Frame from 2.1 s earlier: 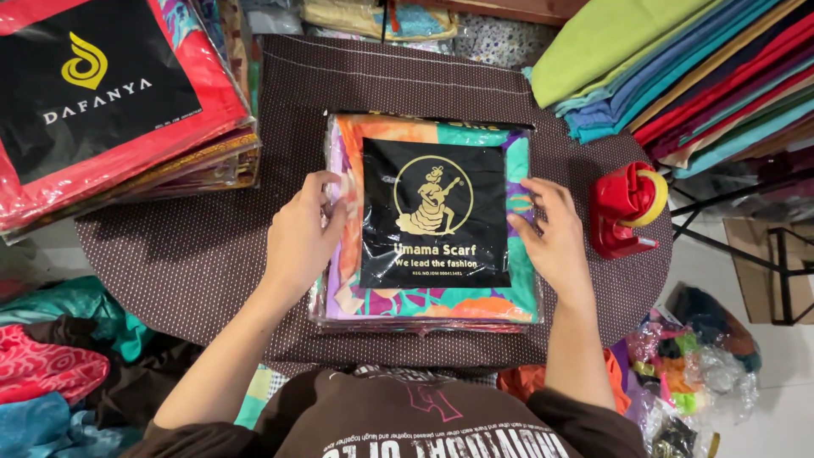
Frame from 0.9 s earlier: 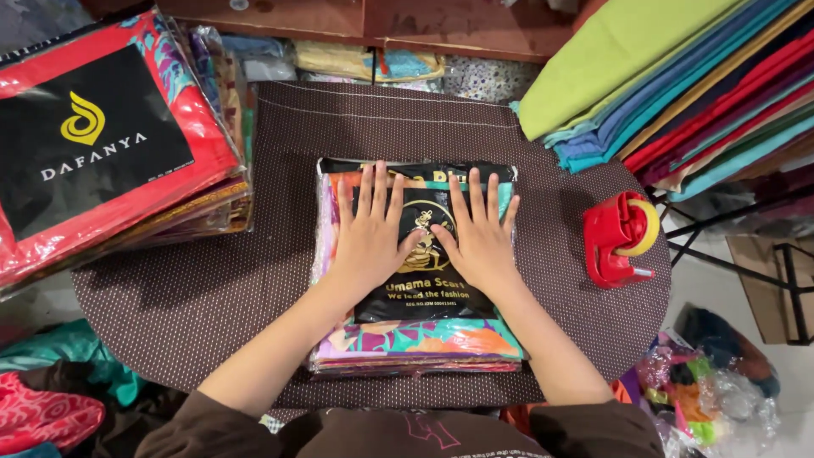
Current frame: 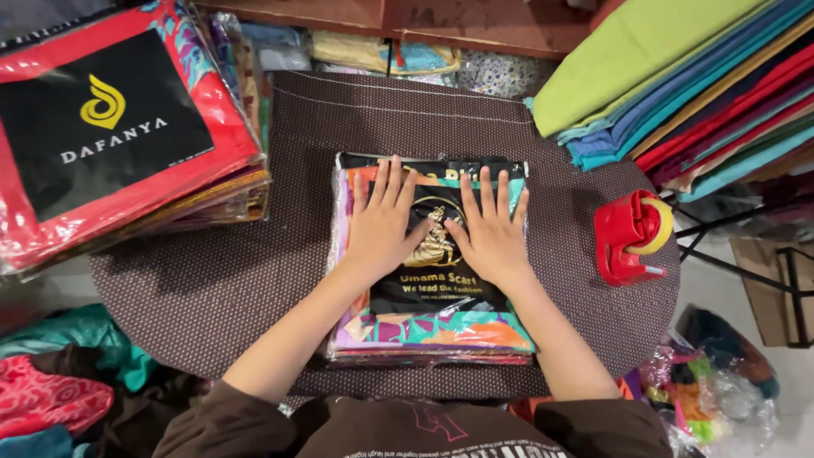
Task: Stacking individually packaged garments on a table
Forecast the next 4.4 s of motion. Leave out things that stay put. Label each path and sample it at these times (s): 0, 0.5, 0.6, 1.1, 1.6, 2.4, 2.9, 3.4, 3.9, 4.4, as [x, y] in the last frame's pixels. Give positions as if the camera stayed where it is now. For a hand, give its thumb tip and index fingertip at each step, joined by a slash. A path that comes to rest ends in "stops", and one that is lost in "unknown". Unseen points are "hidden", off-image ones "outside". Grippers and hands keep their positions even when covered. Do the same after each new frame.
red and black Dafanya scarf package: [108, 121] [108, 121] [101, 125] [377, 236] [451, 247] [435, 245] stops
left hand: [430, 223]/[412, 173] [270, 162]/[223, 130] [259, 159]/[228, 132] [418, 367]/[407, 237] [353, 262]/[343, 247] [424, 219]/[415, 185] [432, 274]/[431, 203] [431, 275]/[429, 204] [444, 328]/[440, 256] [427, 359]/[426, 282]
right hand: [445, 221]/[463, 176] [443, 223]/[464, 176] [443, 223]/[464, 176] [526, 220]/[499, 177] [505, 234]/[523, 229] [488, 213]/[508, 168] [447, 243]/[457, 193] [446, 245]/[454, 195] [465, 317]/[456, 259] [439, 336]/[431, 285]

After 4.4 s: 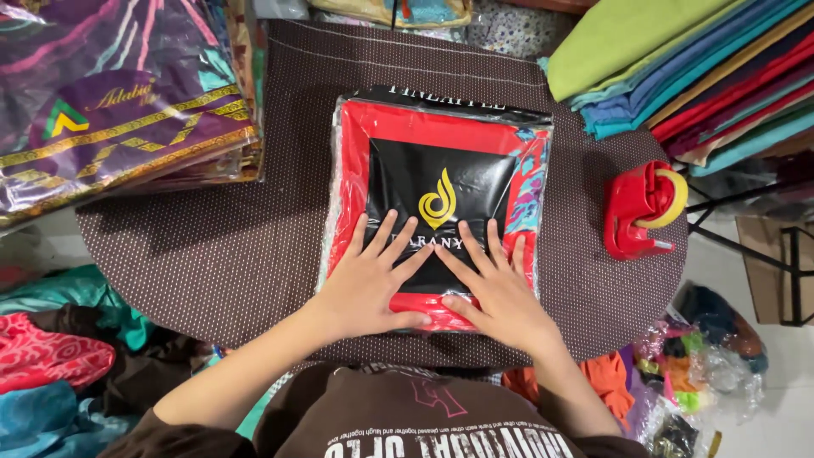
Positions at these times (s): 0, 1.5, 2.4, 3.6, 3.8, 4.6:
dark purple streaked Adabia scarf package: [102, 87] [428, 253] [445, 217] stops
left hand: [428, 325]/[429, 248] [330, 227]/[320, 228] [352, 180]/[339, 171] [424, 212]/[408, 153] [422, 214]/[407, 154] [439, 164]/[417, 107]
right hand: [440, 302]/[434, 251] [526, 223]/[526, 187] [543, 217]/[558, 189] [474, 211]/[495, 162] [474, 213]/[494, 163] [473, 177]/[503, 122]

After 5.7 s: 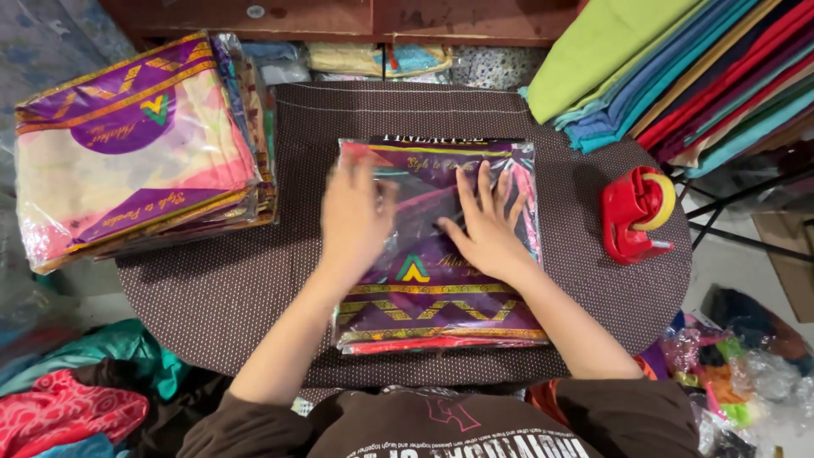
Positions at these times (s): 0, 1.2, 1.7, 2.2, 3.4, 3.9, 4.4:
cream and pink Adabia scarf package: [135, 145] [440, 206] [394, 205] [387, 207] [442, 229] stops
left hand: [395, 183]/[379, 155] [354, 213]/[324, 189] [307, 217]/[297, 216] [296, 221]/[275, 204] [360, 257]/[344, 226] [360, 260]/[350, 235] [374, 234]/[354, 213]
right hand: [441, 223]/[460, 170] [572, 169]/[518, 175] [472, 205]/[480, 174] [468, 231]/[484, 193] [532, 251]/[553, 208] [531, 249]/[550, 210] [537, 219]/[553, 185]

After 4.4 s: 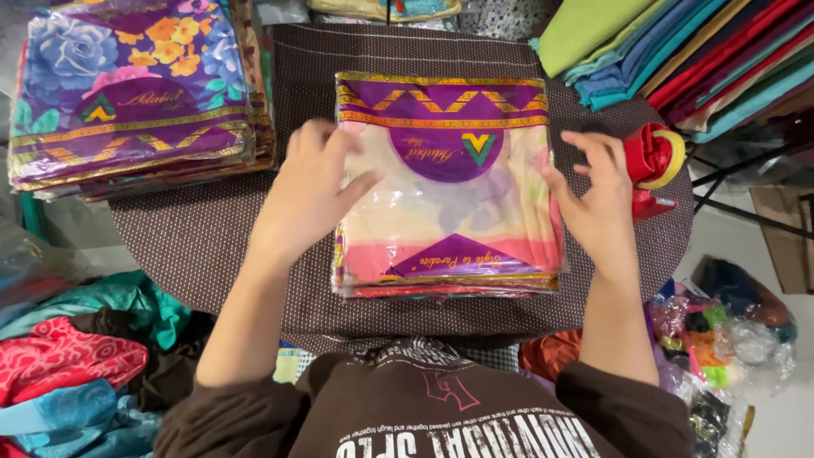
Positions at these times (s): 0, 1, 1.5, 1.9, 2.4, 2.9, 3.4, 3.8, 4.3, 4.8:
blue floral Adabia scarf package: [130, 80] [130, 80] [130, 80] [130, 80] [130, 80] [130, 80] [126, 72] [260, 85] [408, 159] [408, 158]
left hand: [378, 176]/[357, 155] [437, 176]/[420, 121] [435, 177]/[418, 132] [434, 176]/[417, 131] [385, 143]/[376, 108] [244, 160]/[197, 123] [181, 133]/[190, 114] [274, 91]/[298, 94] [484, 227]/[491, 221] [330, 139]/[314, 130]
right hand: [545, 168]/[564, 132] [467, 175]/[480, 123] [466, 178]/[474, 130] [465, 178]/[473, 132] [466, 179]/[475, 130] [464, 180]/[475, 130] [464, 179]/[477, 128] [463, 181]/[476, 132] [546, 139]/[527, 126] [503, 169]/[507, 167]

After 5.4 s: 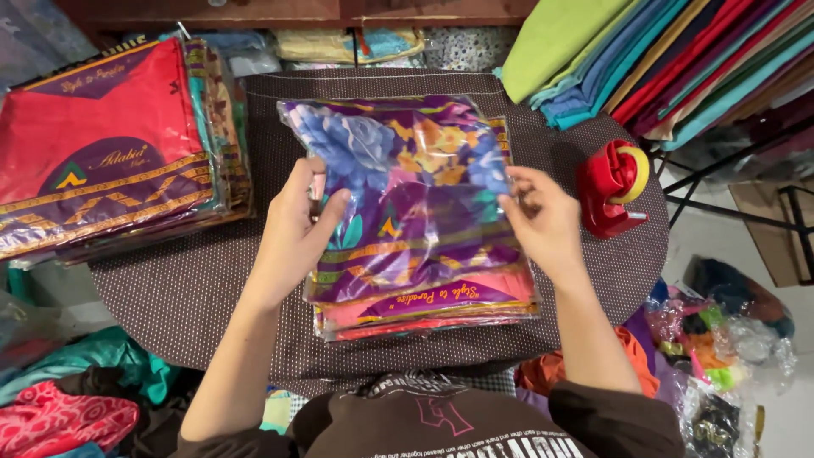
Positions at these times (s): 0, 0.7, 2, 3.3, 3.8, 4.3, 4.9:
blue floral Adabia scarf package: [407, 197] [422, 206] [417, 219] [417, 219] [417, 219] [417, 219] hidden
red and purple Adabia scarf package: [99, 142] [99, 142] [99, 142] [99, 142] [86, 147] [386, 216] [420, 213]
left hand: [338, 197]/[333, 180] [333, 213]/[324, 185] [420, 192]/[400, 142] [300, 172]/[302, 133] [172, 175]/[180, 194] [413, 243]/[426, 227] [321, 205]/[312, 196]
right hand: [505, 201]/[506, 175] [531, 226]/[528, 210] [424, 187]/[437, 134] [444, 185]/[445, 135] [475, 196]/[461, 155] [522, 151]/[495, 149] [510, 177]/[530, 129]

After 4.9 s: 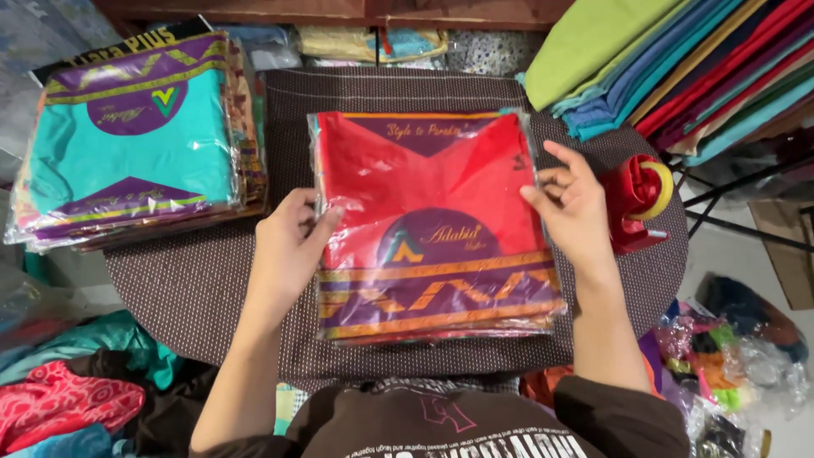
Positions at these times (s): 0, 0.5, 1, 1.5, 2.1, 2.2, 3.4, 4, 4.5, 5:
left hand: [336, 210]/[328, 200] [346, 214]/[332, 205] [340, 226]/[335, 221] [333, 228]/[325, 218] [341, 253]/[306, 202] [342, 238]/[300, 186] [424, 198]/[395, 147] [423, 199]/[394, 151] [417, 199]/[393, 149] [249, 197]/[190, 161]
right hand: [528, 190]/[552, 142] [534, 195]/[551, 164] [524, 255]/[546, 218] [516, 255]/[543, 220] [529, 279]/[546, 211] [530, 276]/[549, 205] [434, 204]/[453, 143] [432, 204]/[451, 145] [433, 206]/[449, 148] [491, 198]/[486, 149]

